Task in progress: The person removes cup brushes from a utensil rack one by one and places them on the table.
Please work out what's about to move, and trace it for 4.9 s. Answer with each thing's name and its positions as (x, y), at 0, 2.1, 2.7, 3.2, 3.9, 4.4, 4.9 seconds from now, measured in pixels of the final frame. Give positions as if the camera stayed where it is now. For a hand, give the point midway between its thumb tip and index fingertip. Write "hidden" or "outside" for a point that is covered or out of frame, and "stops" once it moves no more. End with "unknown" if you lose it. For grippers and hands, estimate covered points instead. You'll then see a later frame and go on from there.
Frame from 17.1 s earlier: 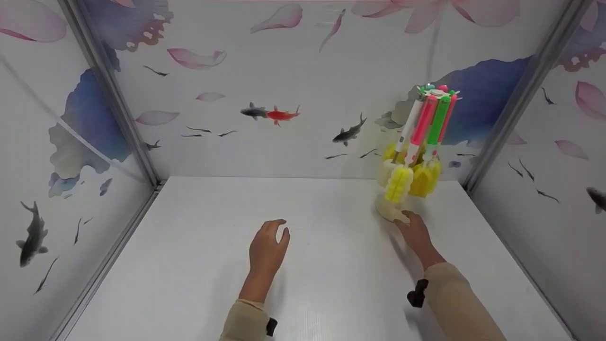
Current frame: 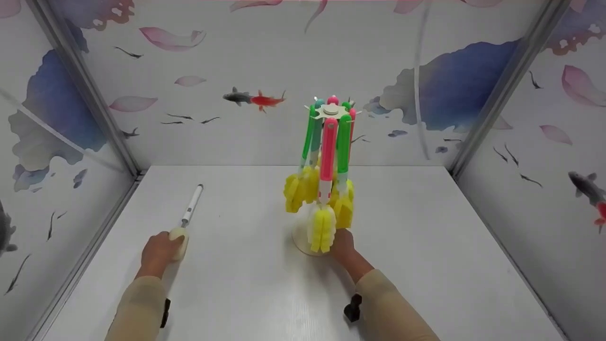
left hand: (182, 238) (228, 220) (255, 217) (285, 208) (310, 198) (325, 190) (329, 191)

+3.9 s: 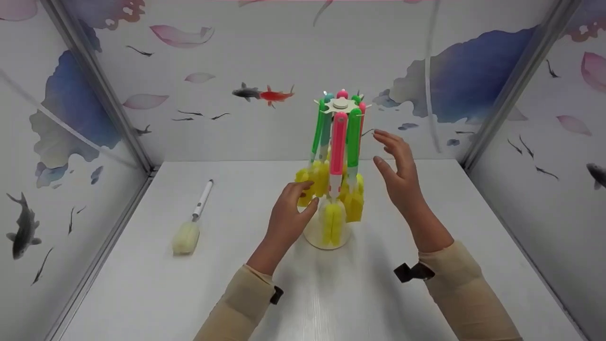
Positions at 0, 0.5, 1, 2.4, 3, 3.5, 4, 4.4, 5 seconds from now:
pink-handled cup brush with yellow sponge: (336, 181) (336, 181) (336, 180) (335, 183) (318, 194) (289, 199) (262, 206) (243, 208) (217, 205)
left hand: (320, 192) (335, 184) (339, 185) (341, 189) (324, 200) (297, 205) (270, 212) (251, 213) (224, 209)
right hand: (378, 149) (369, 128) (364, 115) stops

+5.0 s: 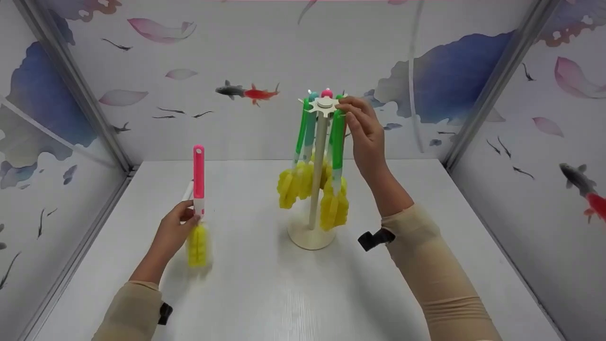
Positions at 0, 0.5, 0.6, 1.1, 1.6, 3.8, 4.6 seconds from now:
pink-handled cup brush with yellow sponge: (199, 206) (197, 210) (197, 209) (201, 207) (205, 209) (203, 216) (204, 218)
left hand: (206, 209) (203, 212) (203, 211) (207, 209) (211, 210) (205, 201) (227, 190)

